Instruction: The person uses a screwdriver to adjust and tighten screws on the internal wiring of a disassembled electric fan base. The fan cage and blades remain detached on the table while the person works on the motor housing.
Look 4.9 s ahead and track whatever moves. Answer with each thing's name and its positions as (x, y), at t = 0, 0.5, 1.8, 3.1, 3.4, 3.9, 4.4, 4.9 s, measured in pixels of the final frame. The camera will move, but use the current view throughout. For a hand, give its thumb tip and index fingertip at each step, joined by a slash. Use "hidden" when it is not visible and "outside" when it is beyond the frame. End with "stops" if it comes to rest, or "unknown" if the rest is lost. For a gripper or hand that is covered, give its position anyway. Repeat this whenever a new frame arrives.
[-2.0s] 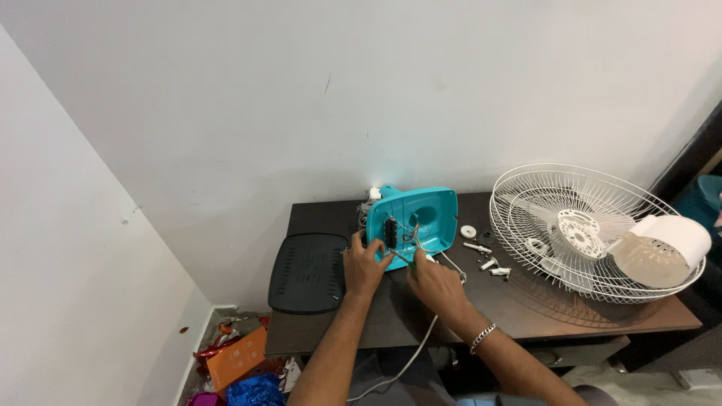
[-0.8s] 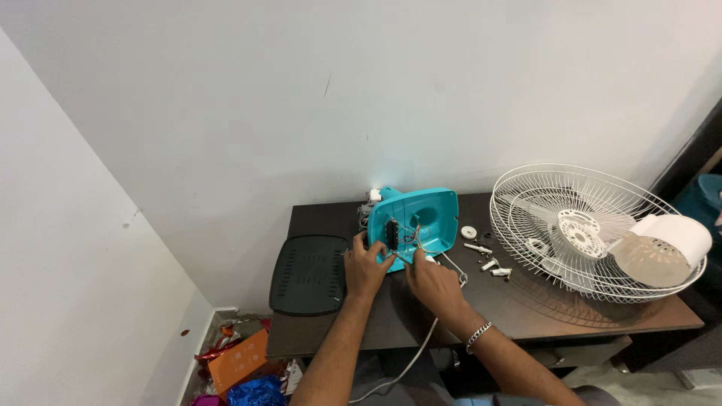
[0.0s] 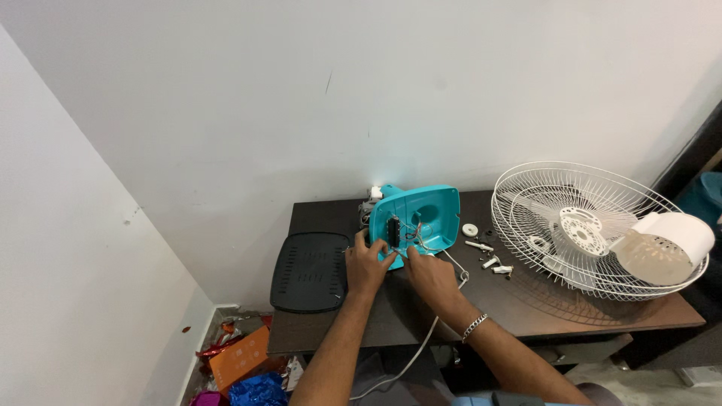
small green screwdriver: (403, 256) (403, 255) (402, 252) (406, 256) (406, 257) (406, 231) (405, 229) (401, 228)
left hand: (396, 254)/(383, 251) (395, 253)/(383, 250) (396, 255)/(383, 253) (395, 254)/(382, 252) (394, 254)/(382, 254) (377, 250)/(369, 246) (390, 225)/(384, 216) (392, 225)/(386, 217)
right hand: (404, 260)/(414, 259) (405, 258)/(414, 262) (403, 258)/(412, 254) (403, 254)/(414, 247) (405, 255)/(405, 257) (407, 237)/(407, 228) (402, 230)/(399, 220) (402, 232)/(397, 224)

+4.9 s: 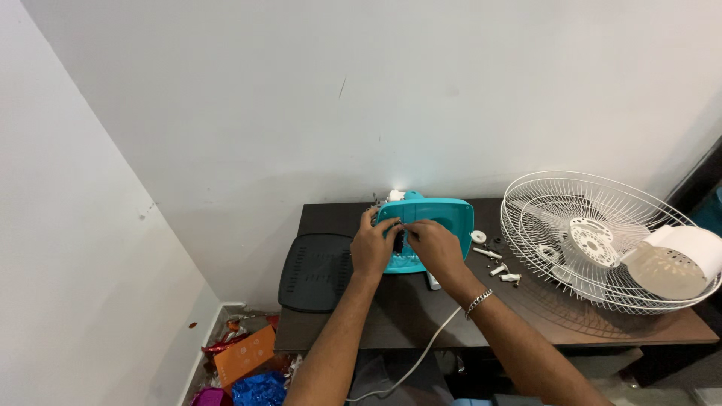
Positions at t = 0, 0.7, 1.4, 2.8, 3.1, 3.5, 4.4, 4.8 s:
small green screwdriver: (410, 231) (418, 225) (405, 223) (448, 239) (447, 250) (443, 271) (487, 265) (484, 262)
white power cord: (441, 327) (441, 327) (441, 327) (441, 327) (441, 327) (441, 327) (428, 342) (454, 315)
left hand: (401, 228)/(395, 220) (399, 229)/(398, 218) (400, 230)/(399, 218) (344, 301)/(344, 295) (355, 285)/(354, 285) (420, 273)/(421, 269) (452, 315)/(444, 313) (464, 270)/(464, 268)
right hand: (410, 234)/(406, 227) (411, 225)/(418, 224) (410, 224)/(417, 225) (442, 239)/(439, 249) (435, 255)/(430, 259) (430, 273)/(420, 276) (479, 266)/(471, 269) (468, 264)/(461, 269)

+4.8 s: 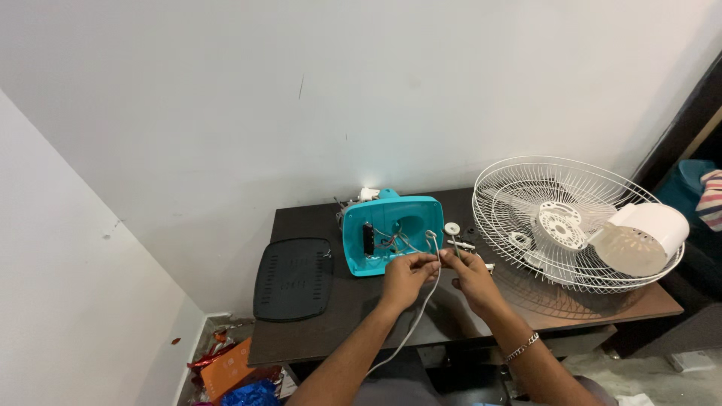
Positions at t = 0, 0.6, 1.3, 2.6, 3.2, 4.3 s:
small green screwdriver: (458, 253) (427, 235) (414, 225) (413, 231) (412, 227) (409, 221)
white power cord: (421, 314) (415, 309) (407, 303) (407, 301) (400, 301) (398, 300)
white cylindrical capacitor: (405, 279) (403, 283) (381, 246) (395, 238) (396, 238) hidden
left hand: (438, 262)/(438, 260) (418, 296)/(411, 277) (389, 249)/(381, 233) (394, 232)/(385, 234) (391, 227)/(382, 225) (391, 225)/(384, 225)
right hand: (443, 255)/(436, 261) (421, 239)/(423, 238) (408, 228)/(416, 232) (407, 236)/(407, 230) (400, 231)/(400, 225) (397, 224)/(397, 221)

